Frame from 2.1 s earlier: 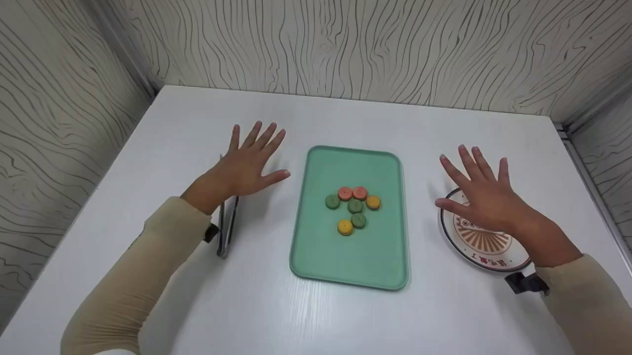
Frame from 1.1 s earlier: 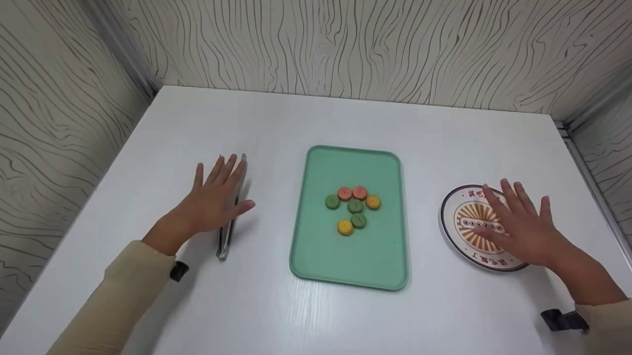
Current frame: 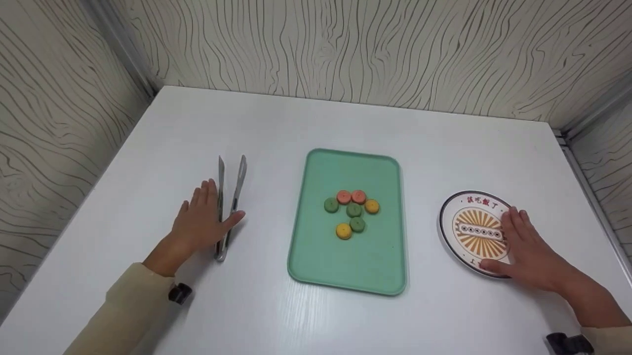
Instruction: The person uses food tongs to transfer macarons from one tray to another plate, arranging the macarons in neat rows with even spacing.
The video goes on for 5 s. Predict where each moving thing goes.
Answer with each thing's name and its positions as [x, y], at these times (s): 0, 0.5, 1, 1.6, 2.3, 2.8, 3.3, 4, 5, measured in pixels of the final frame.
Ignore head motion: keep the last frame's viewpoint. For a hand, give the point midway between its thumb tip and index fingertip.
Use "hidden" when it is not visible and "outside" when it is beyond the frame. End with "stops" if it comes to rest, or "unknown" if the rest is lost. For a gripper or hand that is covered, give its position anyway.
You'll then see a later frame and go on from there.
metal food tongs: [228, 206] [224, 204] [217, 197] [214, 197] [211, 190] [214, 189] [219, 185] [227, 185] [246, 190]
left hand: [235, 206] [232, 209] [223, 210] [222, 204] [223, 199] [226, 196] [232, 193] [242, 193] [258, 201]

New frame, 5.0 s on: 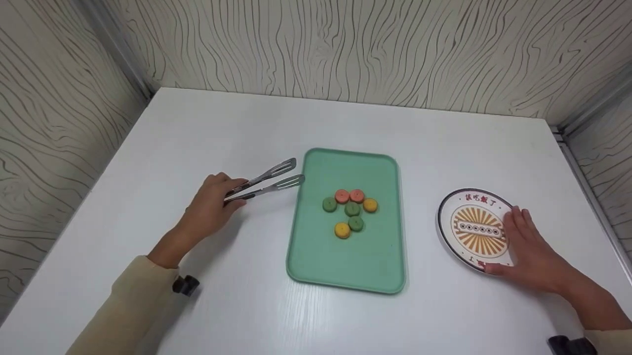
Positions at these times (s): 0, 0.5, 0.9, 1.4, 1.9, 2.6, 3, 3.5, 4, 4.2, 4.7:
metal food tongs: [244, 190] [254, 195] [262, 196] [270, 199] [278, 202] stops
left hand: [256, 202] [266, 207] [272, 208] [281, 209] [288, 214] stops

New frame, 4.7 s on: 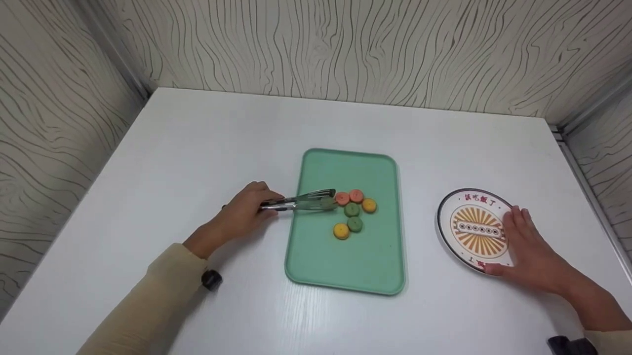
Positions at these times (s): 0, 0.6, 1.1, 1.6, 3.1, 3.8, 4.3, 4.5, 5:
metal food tongs: [280, 204] [278, 202] [282, 193] [288, 184] [328, 174] [351, 169] [377, 167] [383, 166] [406, 169]
green macaron: [328, 202] [326, 199] [331, 190] [336, 182] [374, 176] [398, 173] [424, 172] [430, 172] [452, 175]
left hand: [288, 215] [286, 212] [289, 204] [294, 196] [334, 184] [357, 179] [380, 177] [386, 178] [407, 181]

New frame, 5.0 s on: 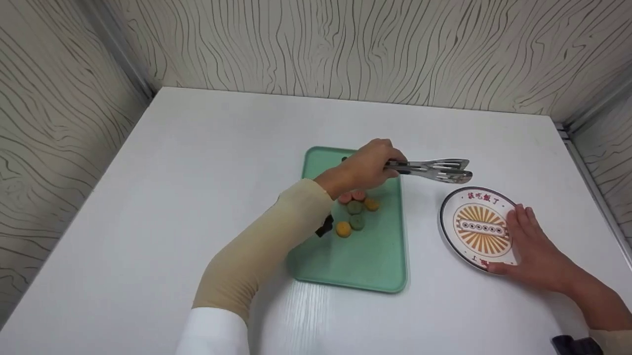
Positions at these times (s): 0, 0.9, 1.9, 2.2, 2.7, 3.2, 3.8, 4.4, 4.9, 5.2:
metal food tongs: [408, 167] [432, 172] [452, 193] [455, 197] [457, 198] [458, 198] [458, 198] [458, 197] [463, 195] [462, 191]
green macaron: [454, 174] [476, 177] [493, 202] [494, 206] stops
left hand: [409, 179] [431, 183] [452, 203] [455, 206] [458, 208] [458, 208] [457, 208] [459, 208] [464, 207] [463, 202]

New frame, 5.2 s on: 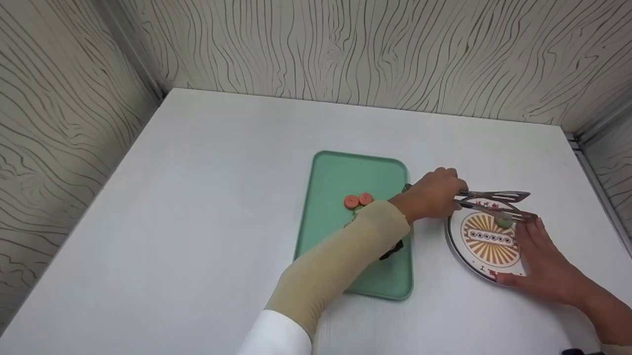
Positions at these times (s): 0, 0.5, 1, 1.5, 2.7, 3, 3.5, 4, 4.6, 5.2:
metal food tongs: [470, 199] [471, 196] [450, 183] [432, 170] [394, 167] [381, 167] [366, 169] [355, 170] [343, 173] [328, 175]
left hand: [471, 211] [470, 207] [449, 194] [432, 183] [396, 178] [385, 179] [373, 179] [362, 181] [351, 184] [338, 186]

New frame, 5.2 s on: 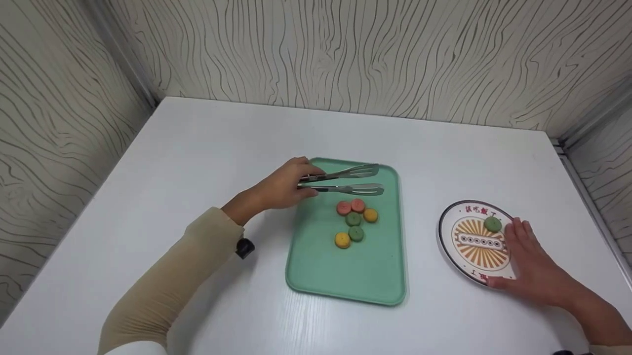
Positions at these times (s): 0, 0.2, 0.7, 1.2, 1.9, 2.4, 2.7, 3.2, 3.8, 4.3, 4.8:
metal food tongs: [320, 182] [315, 185] [303, 188] [298, 193] stops
left hand: [330, 193] [326, 195] [313, 199] [309, 204] [307, 209] stops

